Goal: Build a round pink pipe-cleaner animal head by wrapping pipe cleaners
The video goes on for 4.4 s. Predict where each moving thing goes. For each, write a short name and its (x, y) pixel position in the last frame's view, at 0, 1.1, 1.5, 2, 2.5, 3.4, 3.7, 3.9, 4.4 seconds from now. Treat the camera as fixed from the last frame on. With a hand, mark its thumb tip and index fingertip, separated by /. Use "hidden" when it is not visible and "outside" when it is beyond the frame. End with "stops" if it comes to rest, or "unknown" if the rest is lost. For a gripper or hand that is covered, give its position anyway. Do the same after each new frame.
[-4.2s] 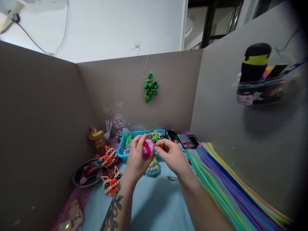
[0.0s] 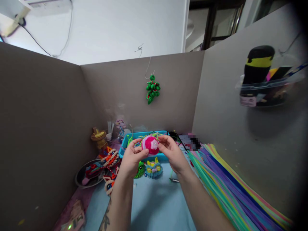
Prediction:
round pink pipe-cleaner head: (151, 145) (151, 157) (150, 154) (150, 158) (150, 156) (150, 154) (150, 153) (149, 147) (148, 155)
left hand: (150, 150)/(142, 141) (144, 155)/(146, 143) (143, 152)/(146, 141) (142, 154)/(148, 143) (143, 150)/(144, 140) (146, 152)/(145, 142) (143, 151)/(145, 141) stops
right hand: (157, 143)/(159, 138) (158, 154)/(153, 143) (157, 150)/(156, 143) (156, 152)/(153, 144) (154, 149)/(155, 144) stops

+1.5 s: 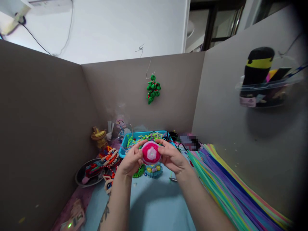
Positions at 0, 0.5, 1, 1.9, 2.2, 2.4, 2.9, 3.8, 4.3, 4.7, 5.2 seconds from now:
round pink pipe-cleaner head: (151, 153) (151, 157) (150, 155) (151, 153) (150, 152) (150, 146) (149, 154) (149, 155) (149, 151) stops

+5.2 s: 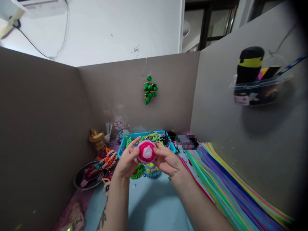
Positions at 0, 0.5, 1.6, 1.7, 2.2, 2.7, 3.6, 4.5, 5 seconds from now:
round pink pipe-cleaner head: (147, 152) (147, 147) (148, 151) (147, 152) (146, 149) (146, 155) (149, 159) (148, 165) (148, 162)
left hand: (140, 148)/(140, 138) (139, 149)/(140, 137) (141, 148)/(141, 139) (142, 149)/(141, 139) (139, 149)/(139, 138) (139, 152)/(140, 139) (141, 153)/(145, 141) (144, 155)/(145, 142) (145, 157)/(140, 139)

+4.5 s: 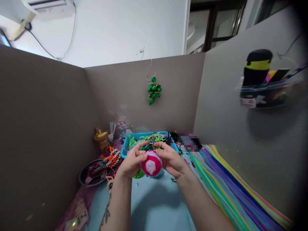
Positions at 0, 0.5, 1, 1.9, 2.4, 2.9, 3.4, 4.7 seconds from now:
round pink pipe-cleaner head: (152, 164) (152, 161) (154, 162) (152, 143) (146, 146) (153, 146) (154, 149) (155, 149)
left hand: (148, 155)/(148, 142) (149, 156)/(144, 139) (153, 157)/(146, 139) (140, 142)/(145, 135) (136, 142)/(143, 133) (148, 146)/(150, 143) (152, 151)/(148, 139) (148, 148)/(144, 137)
right hand: (155, 151)/(156, 145) (155, 153)/(159, 147) (154, 154)/(160, 147) (157, 152)/(155, 153) (157, 153)/(152, 151) (160, 142)/(159, 143) (158, 146)/(156, 141) (159, 145)/(159, 140)

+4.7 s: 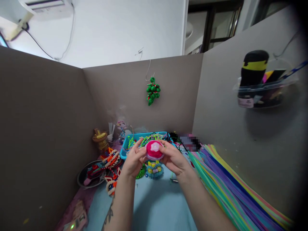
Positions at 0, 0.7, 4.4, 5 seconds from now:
round pink pipe-cleaner head: (154, 150) (154, 146) (150, 209) (147, 196)
left hand: (147, 148)/(144, 138) (148, 147)/(145, 138) (149, 202)/(147, 188) (144, 208)/(144, 183)

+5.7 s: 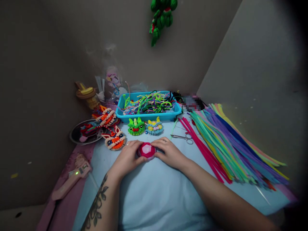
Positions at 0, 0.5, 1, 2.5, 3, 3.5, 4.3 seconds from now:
bunch of magenta pipe cleaners: (203, 148) (203, 148) (203, 148) (195, 134) (200, 146) (199, 148) (206, 142)
left hand: (148, 159)/(146, 144) (143, 159)/(145, 141) (151, 157)/(150, 142) (142, 135)/(144, 130) (141, 134)/(143, 131) (141, 135)/(143, 132) (143, 136)/(144, 133)
right hand: (155, 154)/(149, 145) (158, 153)/(148, 144) (158, 152)/(149, 141) (204, 144)/(197, 140) (202, 147)/(196, 143) (205, 141)/(198, 140) (215, 142)/(209, 139)

